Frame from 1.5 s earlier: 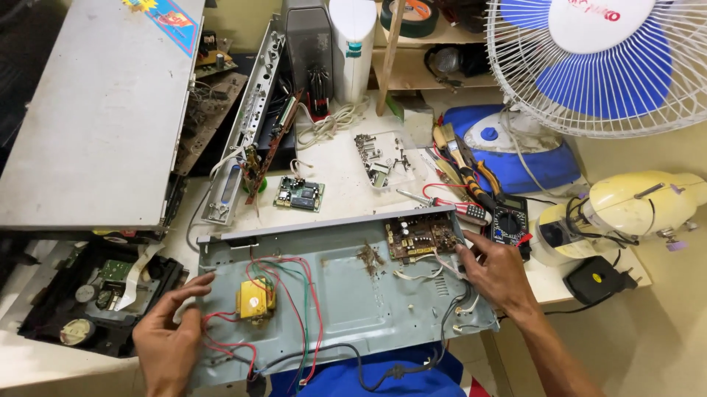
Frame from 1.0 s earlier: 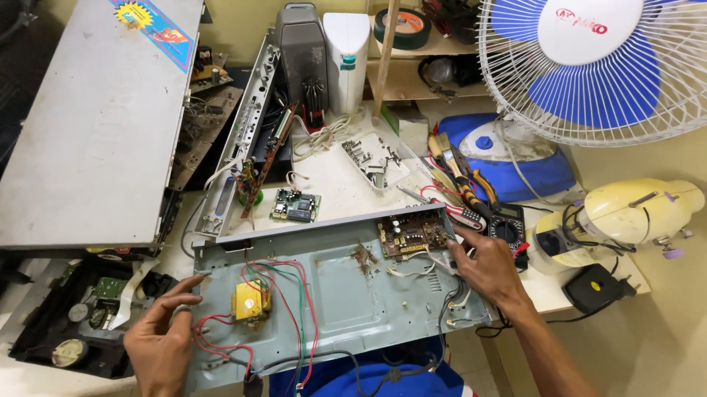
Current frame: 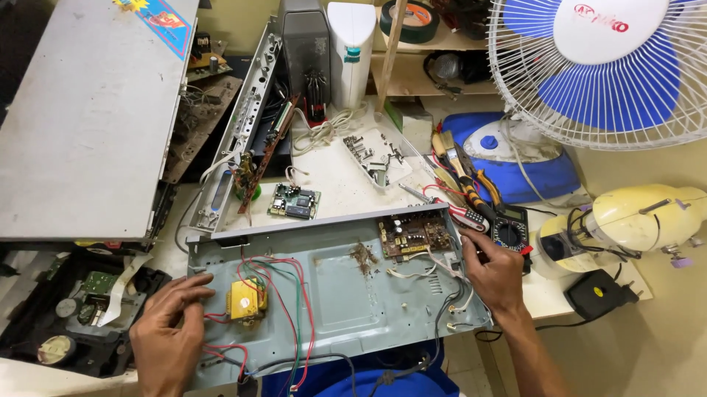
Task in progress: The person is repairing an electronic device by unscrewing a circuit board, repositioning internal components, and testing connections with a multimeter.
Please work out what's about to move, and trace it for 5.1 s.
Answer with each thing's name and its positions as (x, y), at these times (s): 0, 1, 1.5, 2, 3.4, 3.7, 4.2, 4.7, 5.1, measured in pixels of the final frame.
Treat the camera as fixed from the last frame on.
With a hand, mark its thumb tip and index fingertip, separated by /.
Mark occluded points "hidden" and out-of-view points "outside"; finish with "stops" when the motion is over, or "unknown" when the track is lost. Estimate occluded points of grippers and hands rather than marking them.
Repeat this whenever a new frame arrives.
red and white screwdriver: (457, 212) (457, 212) (455, 212) (478, 201) (455, 142) (444, 123) (419, 119) (413, 116) (406, 135)
left hand: (191, 303)/(213, 298) (194, 299)/(215, 294) (196, 300)/(216, 291) (192, 299)/(213, 292) (203, 288)/(217, 278) (204, 289)/(220, 274) (224, 277)/(243, 260) stops
right hand: (466, 242)/(462, 229) (468, 241)/(465, 225) (461, 235)/(466, 204) (485, 212)/(495, 194) (462, 144)/(469, 132) (450, 123)/(456, 110) (421, 119)/(425, 108) (415, 112)/(420, 102) (412, 131)/(414, 122)

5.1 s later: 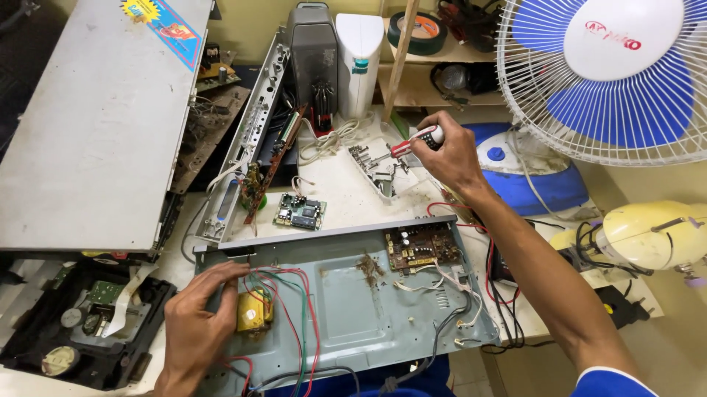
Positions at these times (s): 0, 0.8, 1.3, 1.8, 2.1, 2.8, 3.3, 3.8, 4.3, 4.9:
red and white screwdriver: (411, 144) (417, 143) (437, 153) (436, 174) (445, 183) (446, 189) (453, 220) (466, 228) stops
small metal screw: hidden hidden (367, 155) (370, 174) (378, 182) (387, 187) (382, 204) (391, 220) stops
left hand: (231, 285)/(248, 271) (268, 256)/(277, 238) (370, 176)/(363, 153) (371, 182)/(374, 174) (378, 186)/(384, 183) (383, 188)/(392, 182) (386, 215)/(389, 208) (392, 227)/(391, 221) stops
right hand: (417, 141)/(420, 132) (422, 139)/(429, 132) (456, 148)/(458, 140) (459, 170)/(461, 160) (469, 181)/(474, 170) (467, 201)/(473, 191) (463, 236)/(470, 215) (472, 237)/(474, 222) stops

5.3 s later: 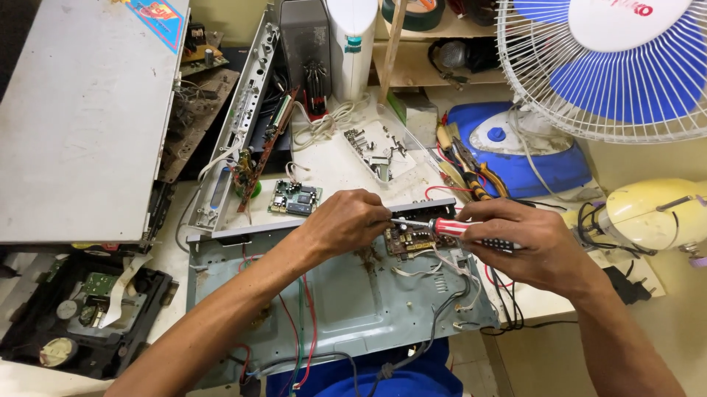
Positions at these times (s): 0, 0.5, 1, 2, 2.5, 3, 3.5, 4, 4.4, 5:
red and white screwdriver: (455, 229) (455, 229) (441, 232) (423, 242) (413, 232) (411, 229) (411, 227) (416, 231) (420, 224) (453, 147)
left hand: (390, 225)/(388, 221) (401, 252)/(395, 236) (378, 246)/(385, 242) (365, 262)/(381, 264) (365, 261)/(381, 263) (365, 261)/(381, 264) (376, 249)/(385, 249) (387, 252)/(391, 246) (390, 248)/(391, 243) (375, 170)/(378, 166)
right hand: (467, 247)/(465, 235) (470, 247)/(465, 218) (449, 245)/(445, 220) (430, 247)/(419, 234) (413, 241)/(395, 217) (407, 239)/(396, 215) (406, 241)/(400, 215) (422, 241)/(406, 231) (429, 233)/(417, 221) (457, 152)/(463, 134)

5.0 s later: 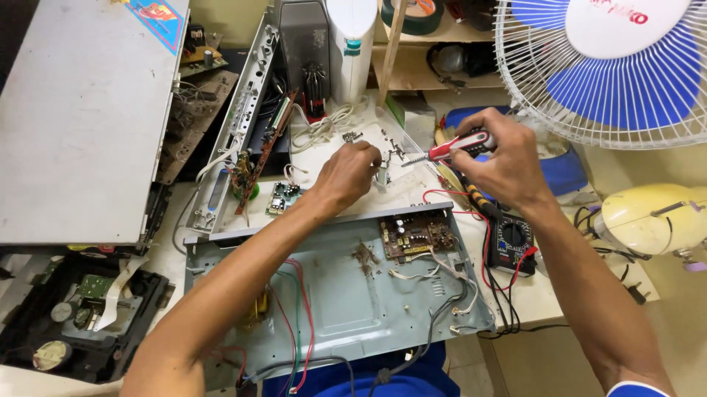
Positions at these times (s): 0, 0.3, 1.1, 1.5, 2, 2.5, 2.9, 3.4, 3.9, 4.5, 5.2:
red and white screwdriver: (451, 148) (437, 155) (426, 147) (394, 150) (389, 150) (403, 143) (411, 149) (414, 151) (422, 144) (417, 143) (431, 141)
clear plastic tray of screws: (379, 156) (379, 164) (371, 168) stops
left hand: (373, 170)/(376, 166) (366, 177)/(365, 176) (342, 172)/(350, 143) (342, 173)/(348, 137) (343, 179)/(347, 140) (346, 167)/(349, 142) (354, 167)/(353, 153) (353, 163)/(358, 155) (348, 172)/(352, 165) (352, 177)/(350, 173) (371, 155)/(378, 139)
right hand: (454, 153)/(461, 135) (443, 158)/(446, 141) (432, 152)/(437, 136) (399, 152)/(401, 138) (392, 152)/(396, 139) (410, 148)/(417, 132) (418, 152)/(431, 137) (421, 156)/(434, 139) (425, 147)/(433, 133) (420, 148)/(424, 135) (439, 145)/(450, 130)

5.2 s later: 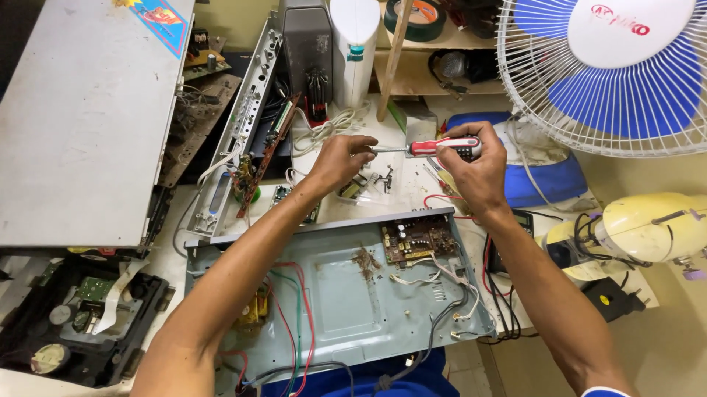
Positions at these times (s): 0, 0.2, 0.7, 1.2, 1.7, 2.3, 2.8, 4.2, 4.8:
red and white screwdriver: (433, 147) (433, 149) (432, 152) (455, 168) (454, 177) (450, 192) (463, 185) (478, 194) (453, 232)
small metal screw: (372, 150) (376, 153) (374, 161) (374, 171) (374, 175) (376, 181) (383, 179) (389, 193) hidden
left hand: (372, 159)/(380, 143) (374, 160)/(379, 153) (373, 170)/(375, 165) (371, 180)/(373, 163) (372, 185)/(372, 165) (373, 189)/(373, 171) (384, 191)/(385, 171) (381, 206)/(391, 177) (371, 231)/(392, 223)
right hand: (441, 151)/(452, 136) (443, 152)/(454, 137) (438, 160)/(449, 145) (469, 168)/(493, 157) (469, 178)/(491, 167) (454, 202)/(477, 189) (476, 187)/(494, 175) (494, 196)/(511, 182) (459, 237)/(463, 214)

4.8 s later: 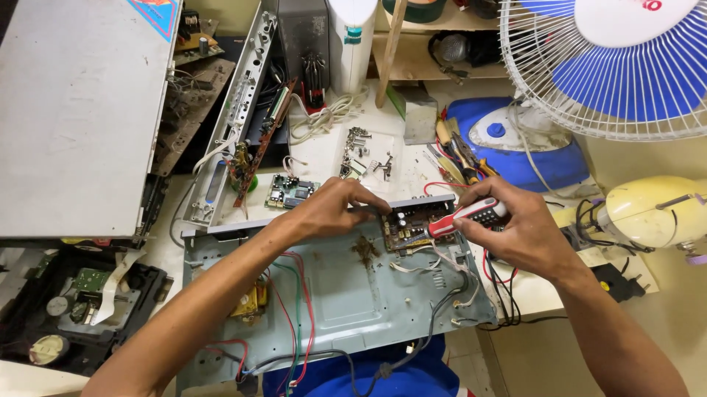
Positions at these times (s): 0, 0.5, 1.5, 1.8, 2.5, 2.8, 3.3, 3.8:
red and white screwdriver: (453, 222) (447, 222) (404, 230) stops
left hand: (371, 221)/(392, 213) (369, 217)/(391, 213) (375, 237)/(392, 233) (388, 244)/(396, 239) (382, 236)/(396, 238) (379, 234)/(391, 240) (377, 234)/(399, 233) (375, 231)/(392, 239)
right hand: (459, 227)/(463, 203) (452, 228)/(457, 205) (424, 237)/(396, 224) (403, 235)/(406, 209) (409, 238)/(408, 215) (422, 238)/(399, 219) (401, 238)/(409, 218) (405, 236)/(402, 207)

